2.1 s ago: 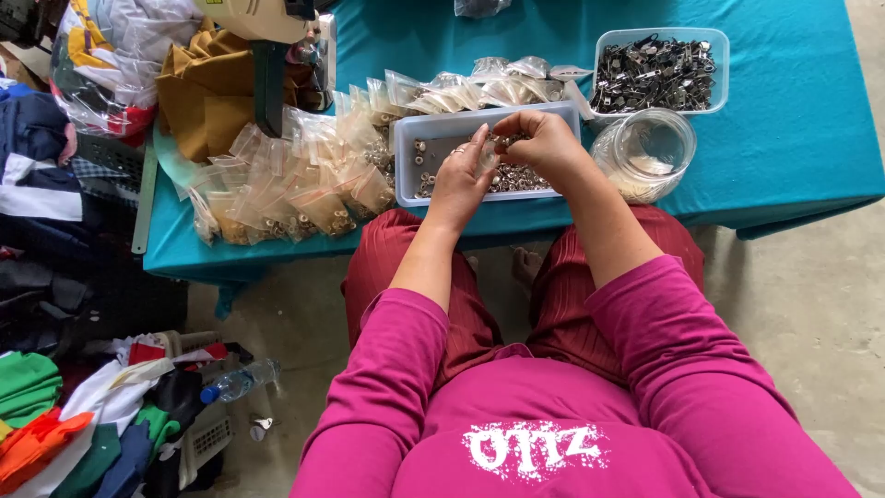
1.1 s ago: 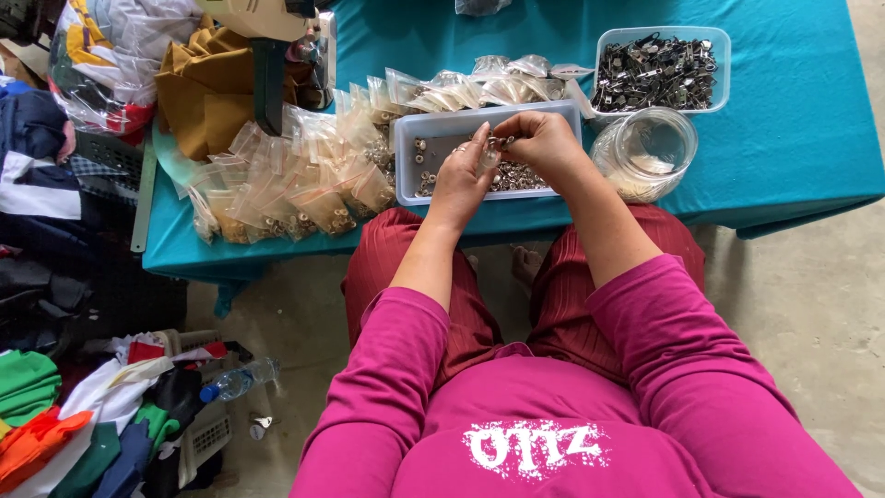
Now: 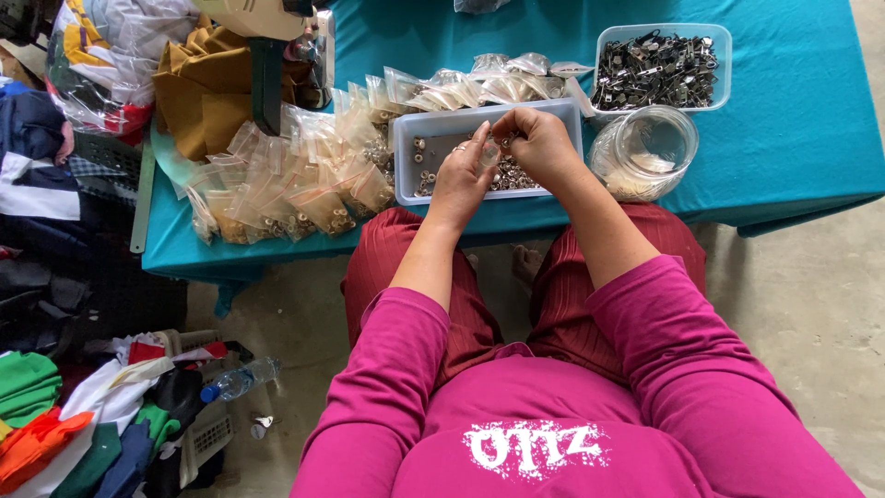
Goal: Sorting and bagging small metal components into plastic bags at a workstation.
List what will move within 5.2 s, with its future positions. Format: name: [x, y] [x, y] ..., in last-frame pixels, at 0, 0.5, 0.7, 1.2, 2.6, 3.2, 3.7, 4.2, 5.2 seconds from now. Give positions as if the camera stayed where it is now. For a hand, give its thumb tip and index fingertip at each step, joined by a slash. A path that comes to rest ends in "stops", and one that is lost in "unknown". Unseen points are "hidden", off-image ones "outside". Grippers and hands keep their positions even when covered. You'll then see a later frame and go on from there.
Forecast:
small clear zip bag: [488, 155] [488, 155] [488, 154] [465, 149] [482, 150] [491, 152] stops
left hand: [494, 166]/[488, 121] [494, 166]/[487, 121] [494, 164]/[488, 124] [473, 142]/[442, 107] [493, 163]/[478, 115] [501, 166]/[490, 117] stops
right hand: [506, 144]/[491, 131] [504, 135]/[485, 130] [502, 135]/[482, 130] [505, 185]/[495, 156] [523, 132]/[516, 120] [509, 142]/[503, 127] [508, 144]/[501, 127] [508, 145]/[500, 127] [510, 142]/[492, 128]

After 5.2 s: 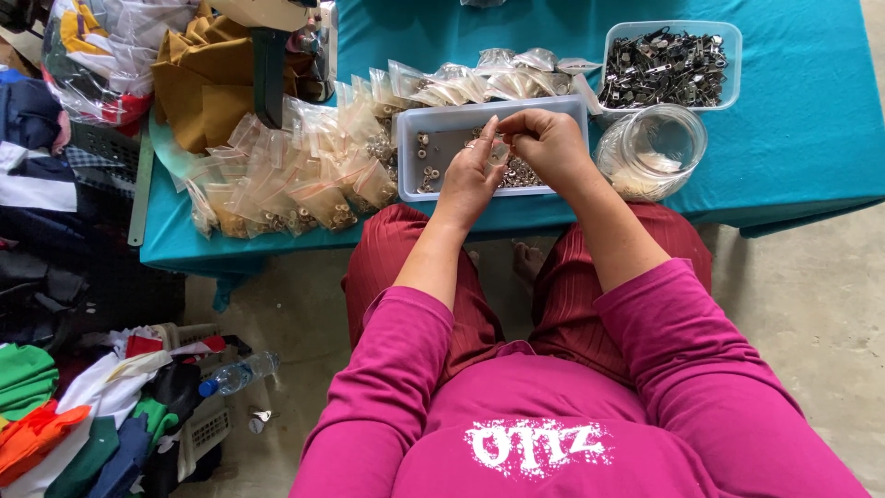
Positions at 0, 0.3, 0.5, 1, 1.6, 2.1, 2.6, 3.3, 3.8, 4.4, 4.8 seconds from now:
small clear zip bag: [496, 152] [497, 152] [498, 151] [497, 154] [496, 150] [499, 177] [452, 271] [357, 303] [139, 218] [185, 210] [172, 229]
left hand: [503, 167]/[496, 116] [504, 167]/[496, 117] [504, 167]/[496, 117] [502, 167]/[494, 118] [506, 160]/[489, 104] [510, 206]/[508, 160] [486, 308]/[492, 254] [364, 310]/[380, 277] [146, 225]/[152, 209] [194, 214]/[148, 221] [232, 223]/[176, 221]
right hand: [516, 140]/[498, 125] [515, 139]/[496, 123] [518, 138]/[492, 124] [512, 142]/[493, 113] [512, 147]/[501, 149] [501, 153]/[495, 143] [463, 260]/[474, 262] [493, 285]/[484, 264] [541, 241]/[534, 231] [525, 256]/[519, 247] [639, 170]/[632, 156]

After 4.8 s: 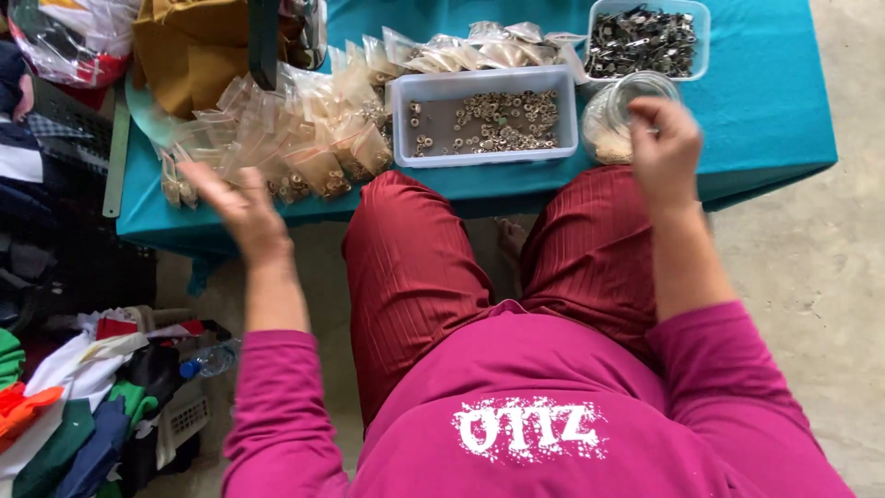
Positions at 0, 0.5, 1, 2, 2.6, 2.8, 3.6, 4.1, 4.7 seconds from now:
small clear zip bag: hidden hidden [630, 110] [518, 263] [533, 271] [533, 277] [544, 276] [526, 279] [477, 133]
left hand: [244, 170]/[182, 167] [478, 186]/[427, 137] [479, 188]/[433, 136] [514, 243]/[527, 233] [537, 268]/[543, 256] [537, 272]/[549, 260] [548, 264]/[563, 265] [559, 286]/[577, 249] [487, 118]/[483, 86]
right hand: [638, 118]/[632, 105] [627, 118]/[607, 127] [638, 126]/[618, 100] [541, 311]/[532, 307] [552, 273]/[547, 263] [549, 278]/[543, 269] [553, 280]/[531, 280] [576, 275]/[536, 273] [532, 91]/[527, 89]

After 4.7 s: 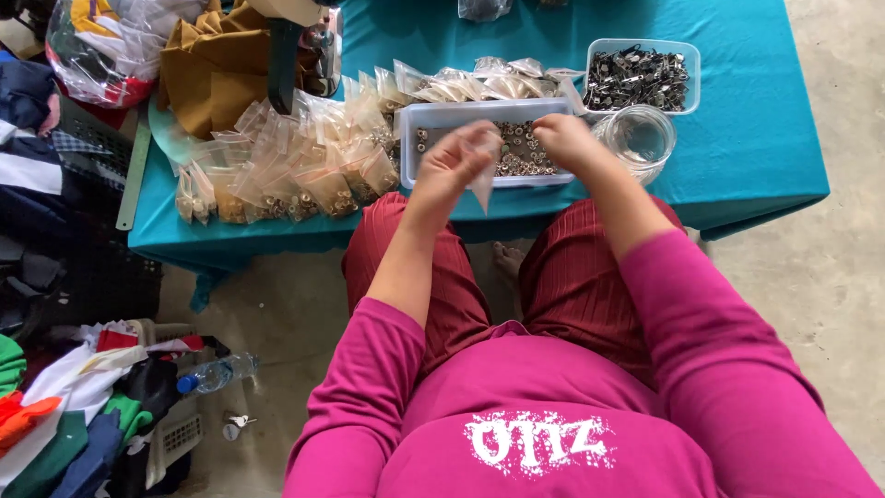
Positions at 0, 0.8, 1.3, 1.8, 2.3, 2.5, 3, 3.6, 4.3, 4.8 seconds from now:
small clear zip bag: [483, 169] [451, 145] [453, 143] [474, 85] [466, 102] [465, 107] [453, 113] [465, 120] [482, 132] [485, 133]
left hand: [492, 155]/[489, 127] [455, 132]/[439, 107] [457, 132]/[441, 107] [485, 74]/[463, 42] [490, 103]/[462, 72] [488, 107]/[460, 75] [477, 112]/[449, 82] [488, 129]/[468, 93] [491, 146]/[483, 108] [495, 147]/[487, 111]
right hand: [535, 130]/[530, 127] [487, 158]/[494, 175] [460, 141]/[466, 165] [529, 129]/[509, 126] [496, 159]/[494, 151] [501, 157]/[497, 154] [509, 137]/[507, 119] [511, 115]/[513, 114] [518, 113]/[515, 100] [514, 118]/[507, 104]

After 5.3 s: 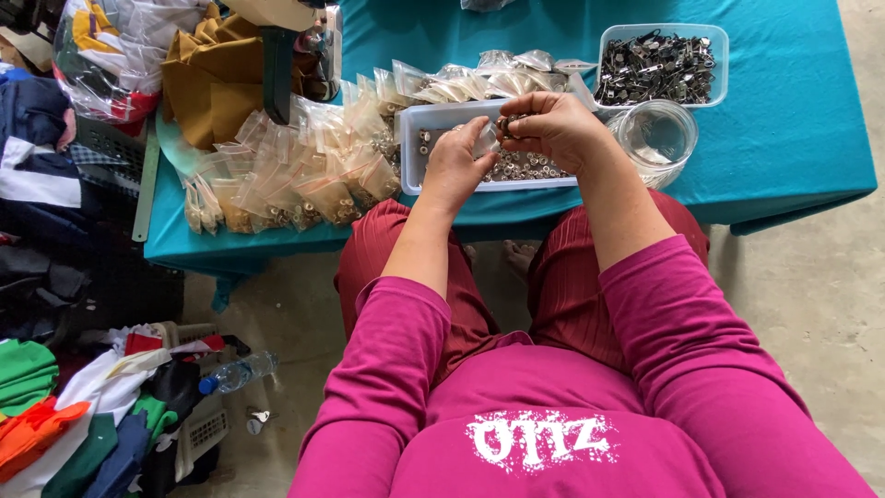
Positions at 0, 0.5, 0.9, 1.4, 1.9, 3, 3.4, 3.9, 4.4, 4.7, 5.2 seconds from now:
right hand: [508, 127]/[503, 112] [508, 127]/[504, 115] [507, 127]/[504, 113] [507, 129]/[502, 116] [502, 125]/[505, 111] [505, 126]/[501, 115] [505, 125]/[498, 112] [504, 120]/[501, 107] [505, 123]/[496, 114] [509, 123]/[503, 110] [526, 132]/[511, 102]

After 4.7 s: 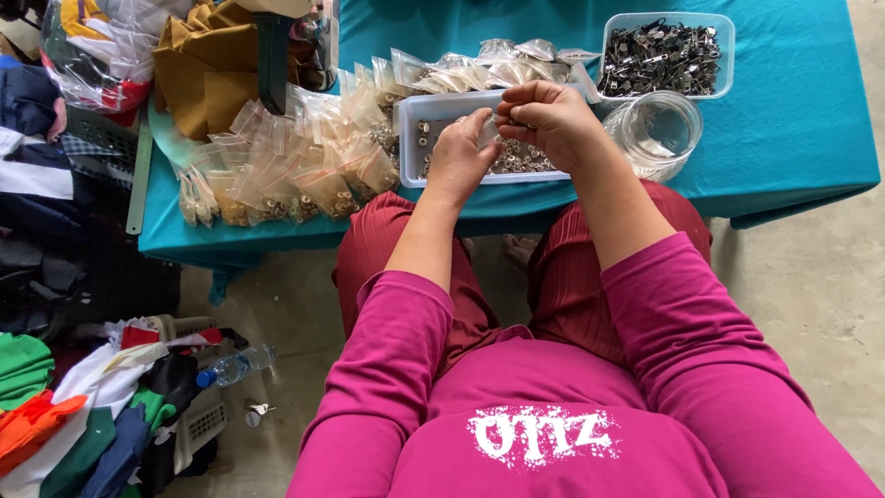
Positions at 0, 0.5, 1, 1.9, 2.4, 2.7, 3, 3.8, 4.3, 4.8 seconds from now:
handful of small metal rings: [514, 119] [525, 116] [539, 105] [525, 117] [512, 123] [512, 121] [511, 119] [508, 127] hidden hidden
right hand: [511, 113]/[505, 99] [529, 123]/[514, 92] [546, 86]/[534, 80] [534, 130]/[513, 99] [508, 121]/[507, 109] [513, 126]/[505, 110] [509, 126]/[501, 111] [506, 121]/[501, 115] [505, 123]/[495, 114] [507, 120]/[492, 114]

